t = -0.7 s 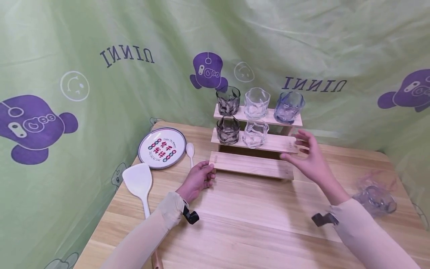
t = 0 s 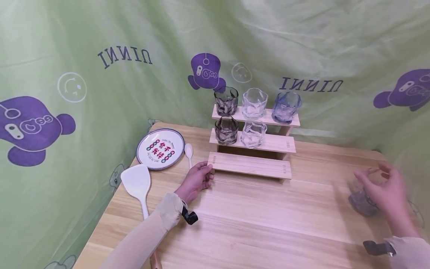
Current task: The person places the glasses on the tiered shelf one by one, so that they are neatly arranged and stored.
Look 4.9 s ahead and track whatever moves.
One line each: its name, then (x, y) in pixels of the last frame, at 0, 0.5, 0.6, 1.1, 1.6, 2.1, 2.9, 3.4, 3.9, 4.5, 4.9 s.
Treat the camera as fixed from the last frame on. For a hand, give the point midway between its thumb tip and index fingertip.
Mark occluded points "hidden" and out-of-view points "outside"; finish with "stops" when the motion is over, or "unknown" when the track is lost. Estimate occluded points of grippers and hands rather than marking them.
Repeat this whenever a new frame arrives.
pink glass: (372, 180) (373, 182) (373, 182) (343, 171) (324, 170) (320, 172) (319, 167) (311, 153) (310, 147) (290, 139) (283, 138)
right hand: (372, 169) (376, 174) (375, 173) (340, 165) (330, 167) (322, 171) (323, 165) (316, 151) (313, 145) (291, 136) (284, 135)

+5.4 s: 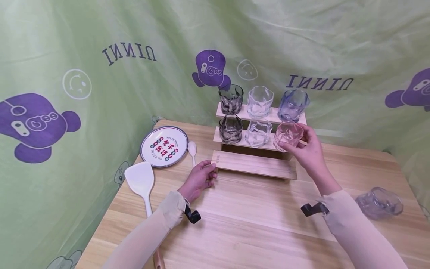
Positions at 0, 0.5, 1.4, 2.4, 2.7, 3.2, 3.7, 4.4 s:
blue-grey glass: (380, 204) (380, 204) (380, 204) (352, 187) (353, 187) (348, 184) (337, 175) (297, 167)
right hand: (290, 134) (298, 134) (401, 184) (360, 183) (354, 186) (348, 184) (337, 173) (296, 167)

